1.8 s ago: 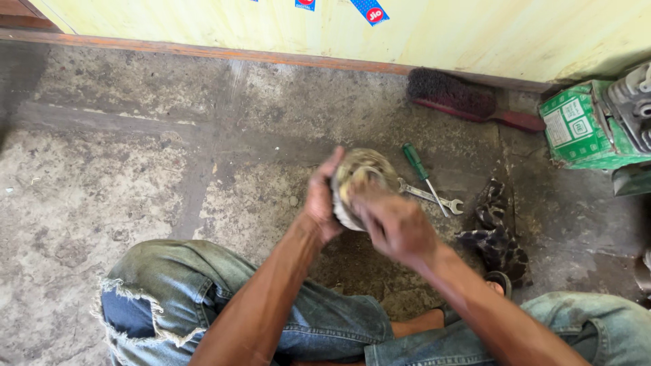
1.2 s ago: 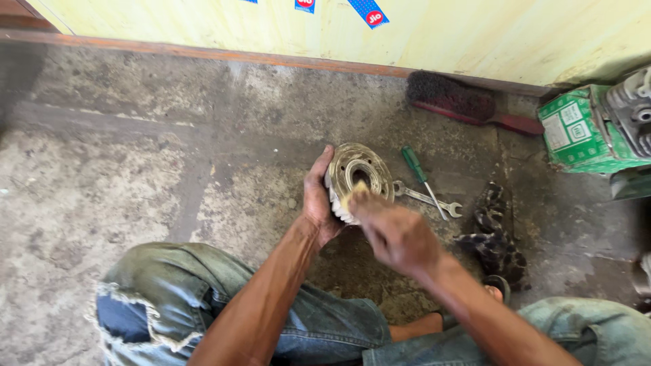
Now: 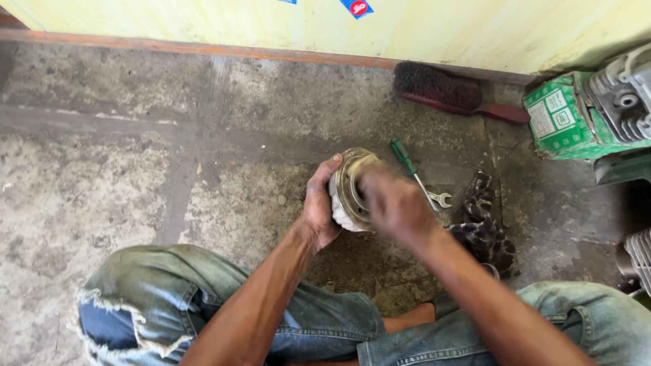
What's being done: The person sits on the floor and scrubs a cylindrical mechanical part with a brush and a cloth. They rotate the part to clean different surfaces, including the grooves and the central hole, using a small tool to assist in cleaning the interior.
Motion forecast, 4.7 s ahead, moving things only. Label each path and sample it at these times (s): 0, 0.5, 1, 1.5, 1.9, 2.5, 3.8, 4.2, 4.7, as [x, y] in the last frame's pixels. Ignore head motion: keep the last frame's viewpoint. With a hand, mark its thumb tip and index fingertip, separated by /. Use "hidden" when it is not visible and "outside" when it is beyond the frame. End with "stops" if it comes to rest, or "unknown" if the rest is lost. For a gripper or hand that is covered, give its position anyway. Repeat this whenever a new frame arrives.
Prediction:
round metal pulley-like part: [359, 189] [357, 183] [361, 191] [358, 190] [353, 185] [355, 179] [344, 172] [352, 177] [361, 186]
folded red and cream sandpaper: [364, 167] [380, 164] [378, 157] [376, 161] [375, 170] [376, 175] [376, 186] [375, 181] [350, 181]
left hand: [337, 155]/[370, 162] [328, 147]/[364, 155] [338, 153]/[368, 159] [336, 157]/[359, 158] [331, 159]/[353, 157] [340, 152]/[359, 148] [312, 142]/[348, 142] [324, 146]/[346, 139] [338, 158]/[370, 165]
right hand: [371, 177]/[365, 166] [379, 187]/[375, 177] [379, 185]/[372, 173] [373, 189]/[365, 174] [374, 185]/[369, 174] [376, 196]/[367, 181] [378, 195]/[370, 186] [372, 207]/[364, 190] [356, 200]/[348, 185]

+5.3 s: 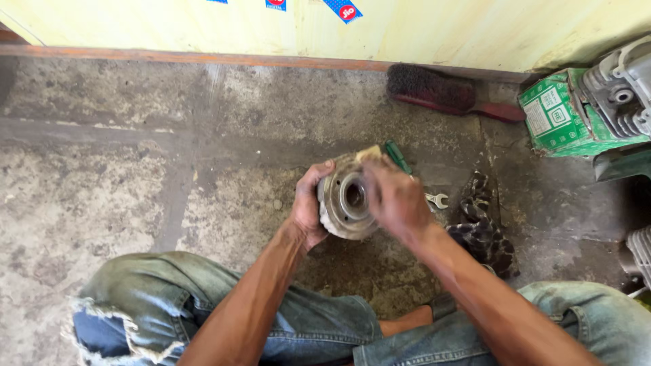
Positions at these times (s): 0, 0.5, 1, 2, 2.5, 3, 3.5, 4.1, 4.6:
round metal pulley-like part: [350, 196] [329, 171] [335, 177] [341, 188] [342, 189] [334, 176] [328, 174] [330, 182] [340, 206]
folded red and cream sandpaper: [368, 156] [357, 246] [357, 246] [357, 246] [357, 246] [357, 246] [357, 246] [416, 189] [413, 195]
dark patterned rag: [480, 232] [456, 206] [435, 183] [446, 169] [346, 139] [438, 177] [500, 234] stops
left hand: [325, 163]/[357, 170] [280, 151]/[319, 142] [291, 153]/[329, 152] [298, 149]/[344, 152] [307, 154]/[349, 160] [274, 144]/[334, 143] [290, 149]/[319, 145] [302, 170]/[321, 159] [327, 202]/[306, 189]
right hand: [361, 189]/[351, 173] [403, 207]/[430, 195] [441, 177]/[437, 160] [443, 162]/[439, 151] [355, 149]/[366, 134] [460, 180]/[452, 174] [380, 226]/[387, 203] [401, 184]/[400, 176] [396, 188]/[400, 178]

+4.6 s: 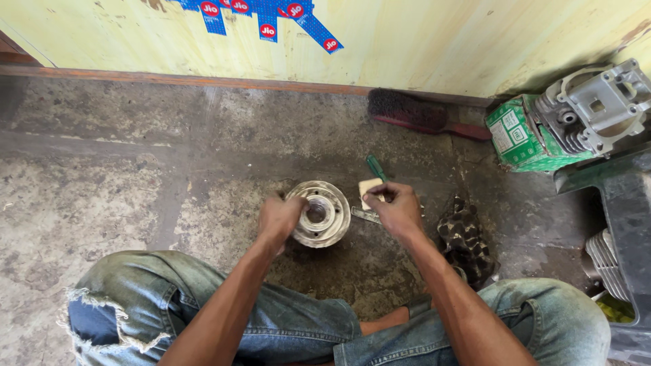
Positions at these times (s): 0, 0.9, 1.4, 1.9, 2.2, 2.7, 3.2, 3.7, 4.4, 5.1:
folded red and cream sandpaper: [371, 192] [351, 214] [348, 206] [346, 230] [351, 226] [352, 212] [361, 202] [375, 195] [354, 215] [355, 222]
left hand: [305, 208]/[288, 199] [332, 256]/[323, 180] [334, 257]/[324, 184] stops
right hand: [367, 196]/[371, 188] [346, 208]/[360, 201] [345, 204]/[359, 205] [344, 218]/[356, 221] [348, 215]/[360, 215] [348, 209]/[370, 200] [361, 206]/[369, 204] [396, 192]/[382, 204] [348, 218]/[354, 213] [349, 221]/[353, 218]

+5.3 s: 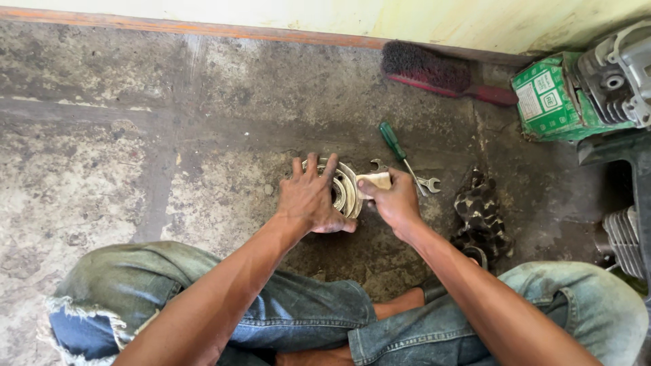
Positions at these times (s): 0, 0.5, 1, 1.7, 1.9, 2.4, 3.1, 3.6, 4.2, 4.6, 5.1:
folded red and cream sandpaper: [373, 184] [373, 203] [372, 183] [374, 185] [376, 188] [375, 190] [369, 194] [366, 178] [370, 187] stops
left hand: [352, 234]/[333, 153] [355, 236]/[332, 155] [358, 234]/[333, 153] [356, 232]/[328, 153] [359, 228]/[326, 152] [344, 162]/[320, 149] [344, 161]/[329, 160] stops
right hand: [361, 185]/[365, 183] [361, 201]/[364, 198] [359, 185]/[370, 179] [361, 186]/[367, 186] [362, 191]/[368, 189] [365, 181]/[369, 188] [355, 190]/[370, 190] [356, 178]/[369, 177] [359, 183]/[372, 183] [354, 180]/[369, 179] [355, 182]/[367, 181]

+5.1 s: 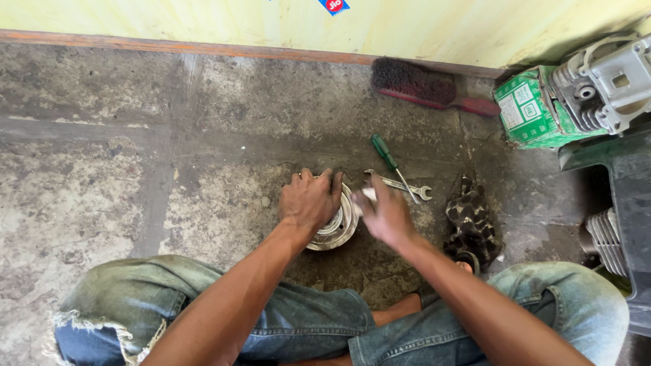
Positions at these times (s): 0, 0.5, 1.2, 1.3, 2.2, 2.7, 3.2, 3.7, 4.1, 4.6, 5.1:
folded red and cream sandpaper: [366, 197] [366, 209] [364, 216] [366, 194] [368, 220] [368, 216] [364, 195] [363, 219] [363, 226] [355, 190] [356, 190]
left hand: [342, 179]/[329, 175] [343, 179]/[328, 176] [344, 178]/[330, 175] [343, 178]/[331, 175] [346, 178]/[332, 178] [350, 175]/[327, 161] [346, 176]/[323, 172] [346, 178]/[322, 176] [349, 177]/[324, 175] [340, 168]/[326, 182] [336, 170]/[328, 183]
right hand: [354, 194]/[365, 193] [357, 206]/[367, 203] [360, 214]/[368, 202] [364, 198]/[371, 187] [364, 214]/[370, 208] [361, 215]/[370, 205] [357, 197]/[367, 186] [358, 214]/[363, 206] [360, 220]/[367, 213] [345, 192]/[360, 188] [346, 193]/[360, 188]

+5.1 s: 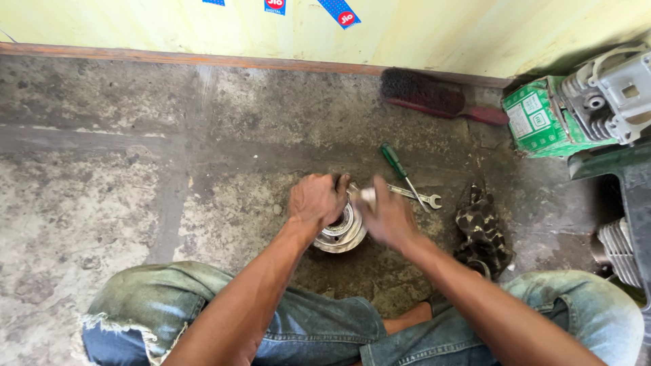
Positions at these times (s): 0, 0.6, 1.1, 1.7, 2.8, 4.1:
folded red and cream sandpaper: [366, 197] [368, 192] [367, 195] [373, 202] [375, 198] [377, 222]
right hand: [356, 200]/[370, 195] [355, 195]/[369, 188] [355, 197]/[369, 191] [357, 206]/[373, 195] [359, 201]/[379, 200] [359, 215]/[381, 202]

